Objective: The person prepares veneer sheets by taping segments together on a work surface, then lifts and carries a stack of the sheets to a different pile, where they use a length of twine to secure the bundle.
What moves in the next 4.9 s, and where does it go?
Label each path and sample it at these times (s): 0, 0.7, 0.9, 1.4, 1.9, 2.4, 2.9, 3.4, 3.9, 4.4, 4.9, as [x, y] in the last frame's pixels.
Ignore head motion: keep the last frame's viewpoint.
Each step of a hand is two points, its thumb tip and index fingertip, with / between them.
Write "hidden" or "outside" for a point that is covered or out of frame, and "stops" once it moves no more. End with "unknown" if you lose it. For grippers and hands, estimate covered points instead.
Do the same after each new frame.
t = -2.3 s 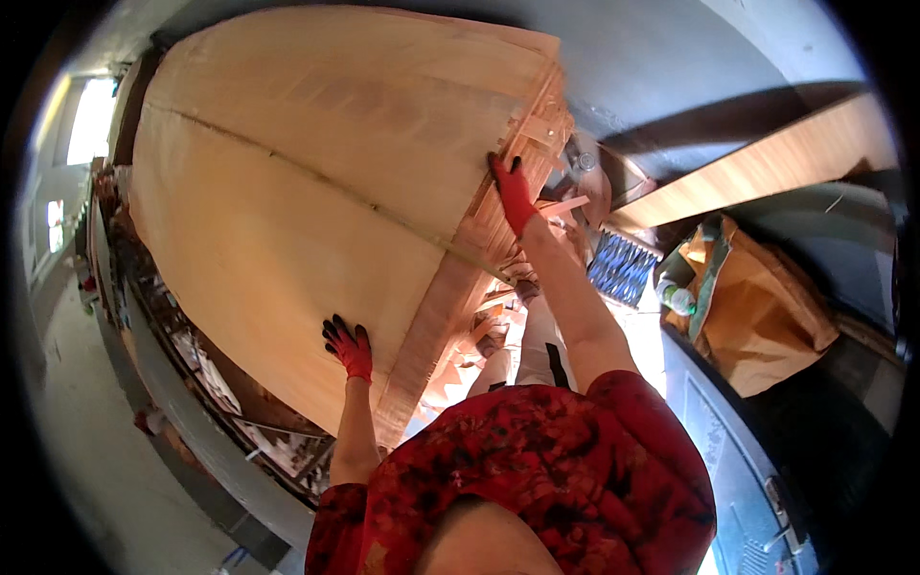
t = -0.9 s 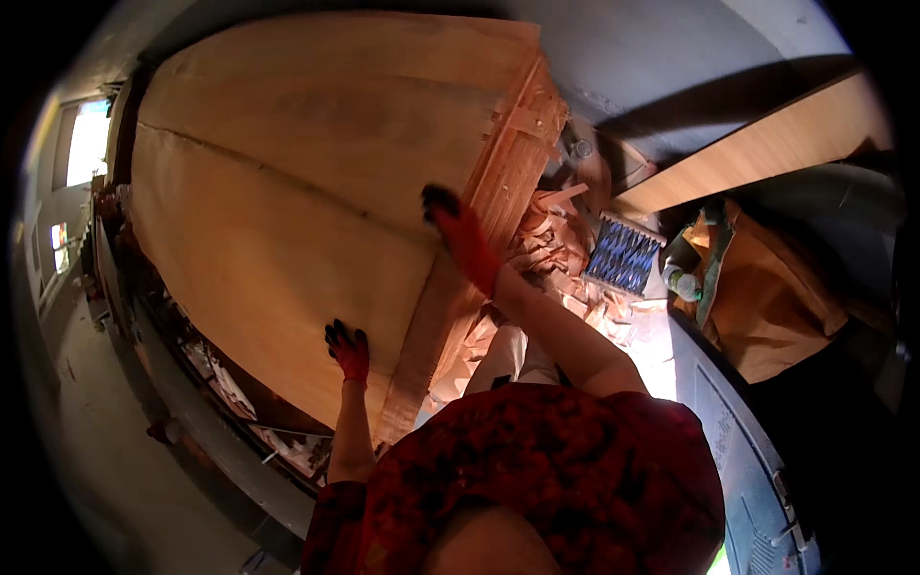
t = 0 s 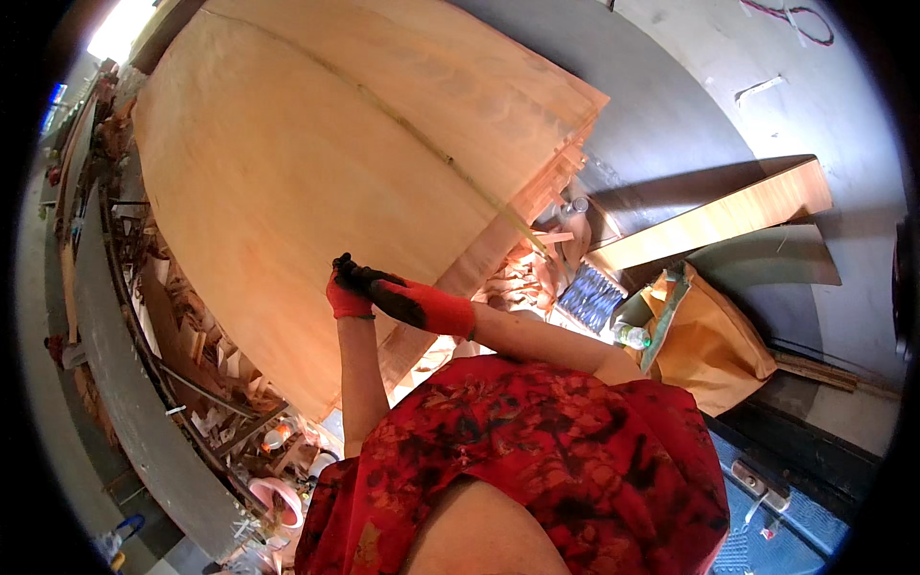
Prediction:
bunch of thin wood veneer sheets: [359, 137] [359, 137] [445, 111] [526, 74] [497, 62] [487, 62] [503, 75] [518, 68] [517, 67] [473, 67] [459, 73]
red and black work glove: [410, 300] [384, 209] stops
left hand: [342, 258]/[352, 254] [463, 111]/[447, 73] [538, 103]/[536, 77] [567, 185]/[573, 176] [546, 134]/[537, 124] [544, 120]/[526, 112] [565, 127]/[542, 112] [548, 116]/[521, 96] [553, 128]/[527, 102] [517, 103]/[515, 104] [506, 107]/[506, 106]
right hand: [387, 294]/[369, 276] [573, 169]/[576, 169] [549, 158]/[564, 159] [564, 131]/[563, 121] [550, 129]/[544, 118] [538, 162]/[551, 162] [539, 162]/[551, 149] [527, 152]/[544, 133] [502, 169]/[510, 141] [513, 170]/[517, 146] [533, 165]/[553, 167]

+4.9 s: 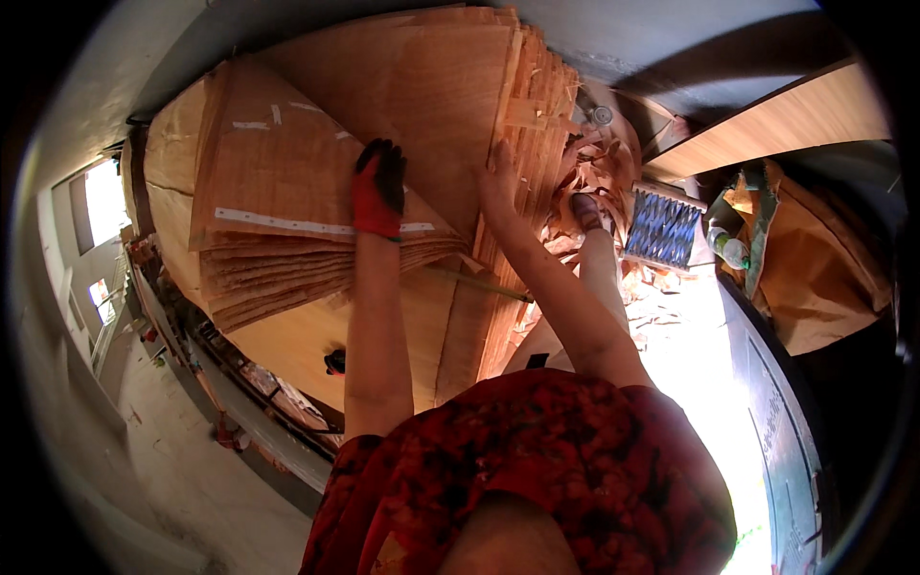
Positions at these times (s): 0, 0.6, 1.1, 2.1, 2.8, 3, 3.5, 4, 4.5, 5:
bunch of thin wood veneer sheets: [295, 180] [352, 146] [366, 125] [362, 123] [344, 133] [343, 136] [346, 142] stops
left hand: [375, 152]/[381, 138] [436, 156]/[406, 130] [426, 157]/[408, 135] [435, 149]/[407, 130] [419, 163]/[400, 148] stops
right hand: [476, 162]/[505, 138] [435, 198]/[425, 184] [476, 171]/[500, 141] [439, 171]/[435, 164] [426, 181]/[421, 149] [424, 178]/[419, 145] [442, 164]/[436, 159] [450, 155]/[458, 138] [431, 190]/[426, 157] [444, 171]/[438, 152]

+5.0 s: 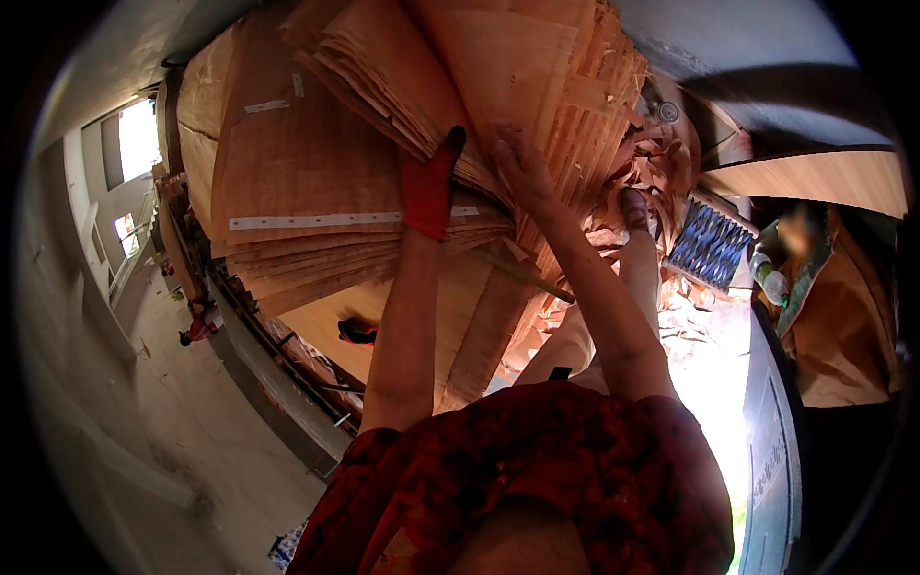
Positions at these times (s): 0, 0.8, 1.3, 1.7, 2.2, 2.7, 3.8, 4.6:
left hand: [459, 133]/[443, 118] [459, 135]/[437, 118] [450, 138]/[437, 118] [438, 138]/[434, 121] stops
right hand: [494, 145]/[489, 123] [473, 164]/[470, 127] [476, 156]/[469, 125] [467, 141]/[473, 115] [473, 154]/[471, 126] [494, 144]/[498, 114] [490, 150]/[487, 136] [467, 167]/[469, 129]

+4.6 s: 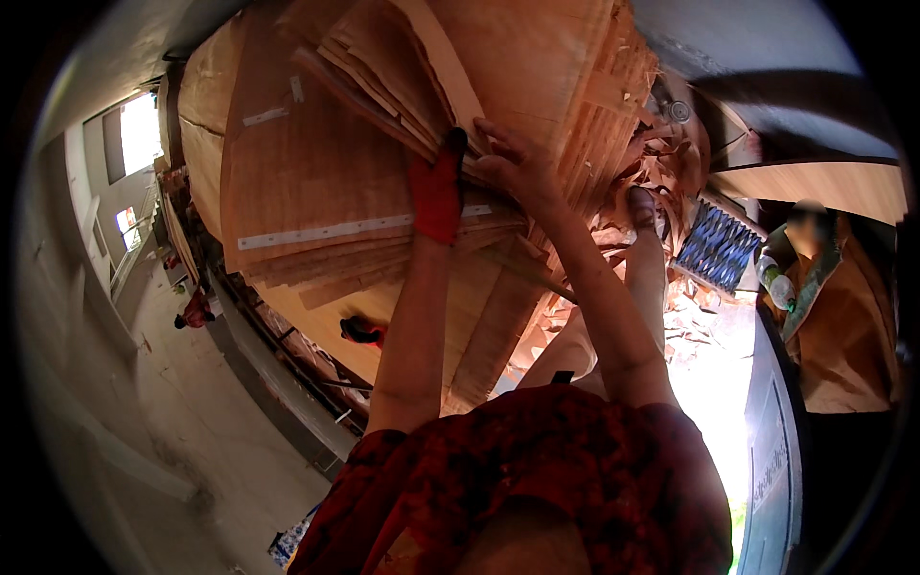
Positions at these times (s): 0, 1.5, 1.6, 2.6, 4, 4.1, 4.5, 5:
right hand: [479, 163]/[481, 123] [490, 147]/[485, 139] [486, 153]/[477, 146] [476, 152]/[478, 129] [491, 149]/[488, 136] [493, 151]/[492, 139] [481, 160]/[479, 138] [508, 147]/[503, 133]

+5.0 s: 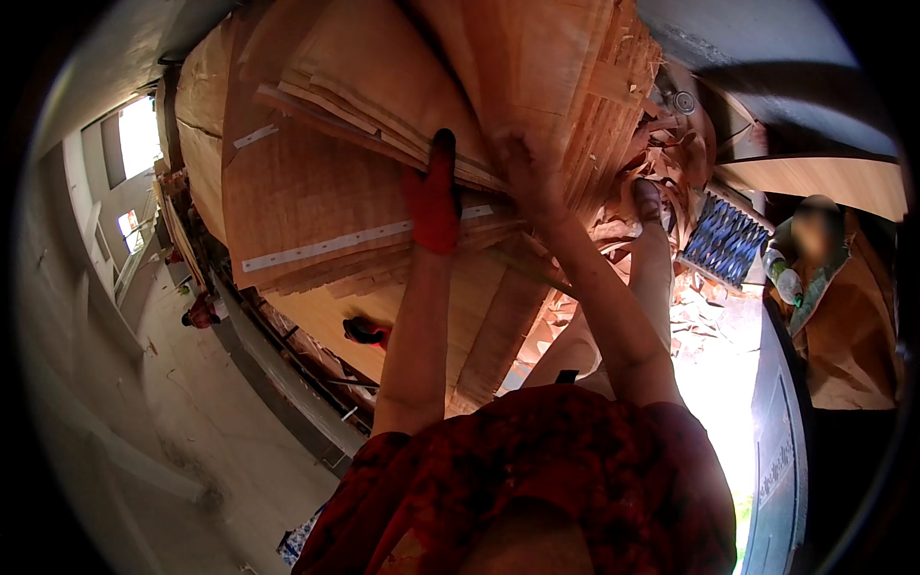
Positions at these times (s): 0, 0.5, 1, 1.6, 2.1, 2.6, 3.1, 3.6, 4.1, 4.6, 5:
bunch of thin wood veneer sheets: [381, 93] [394, 89] [390, 89] [385, 88] [386, 90] [384, 88] [386, 88] [376, 93] [402, 84] stops
left hand: [448, 141]/[437, 127] [459, 142]/[446, 122] [457, 146]/[439, 124] [452, 143]/[438, 125] [450, 145]/[436, 125] [450, 144]/[438, 126] [451, 143]/[436, 124] [444, 136]/[443, 127] [455, 143]/[452, 129] [449, 145]/[450, 132] [438, 159]/[431, 131]
right hand: [507, 144]/[502, 130] [480, 167]/[476, 121] [494, 150]/[482, 125] [481, 155]/[485, 129] [486, 146]/[483, 131] [494, 143]/[494, 131] [487, 154]/[482, 127] [497, 149]/[495, 110] [482, 167]/[479, 122] [482, 167]/[477, 134] [487, 164]/[476, 136]

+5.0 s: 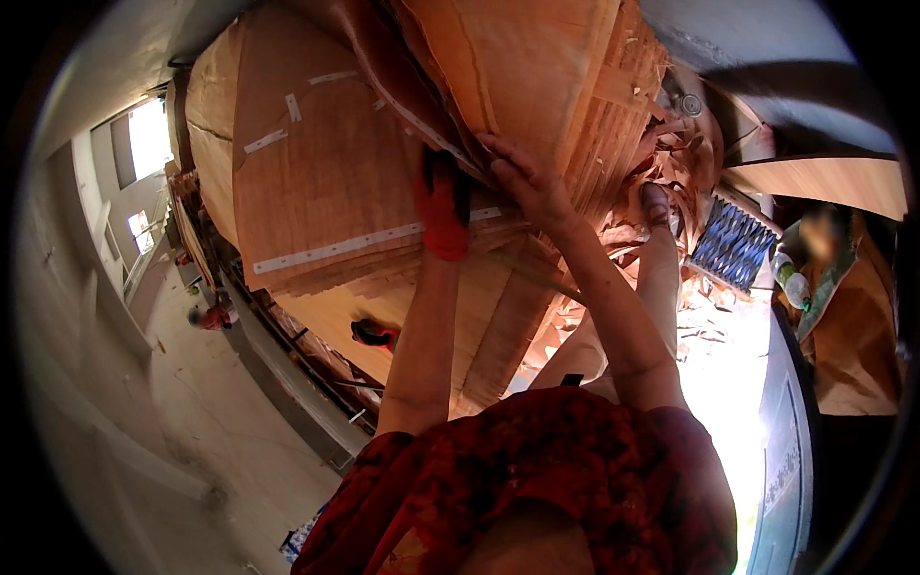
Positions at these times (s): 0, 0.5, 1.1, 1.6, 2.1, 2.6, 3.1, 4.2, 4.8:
left hand: [445, 161]/[438, 134] [450, 158]/[443, 134] [454, 160]/[446, 132] [471, 159]/[441, 131] [470, 157]/[448, 132] [471, 157]/[449, 129] [469, 155]/[451, 134] [455, 160]/[433, 136] [470, 154]/[439, 131]
right hand: [493, 167]/[482, 139] [496, 164]/[493, 136] [502, 155]/[490, 130] [516, 155]/[509, 126] [490, 161]/[485, 124] [495, 157]/[489, 125] [517, 150]/[522, 116] [494, 162]/[488, 156] [511, 153]/[504, 157]

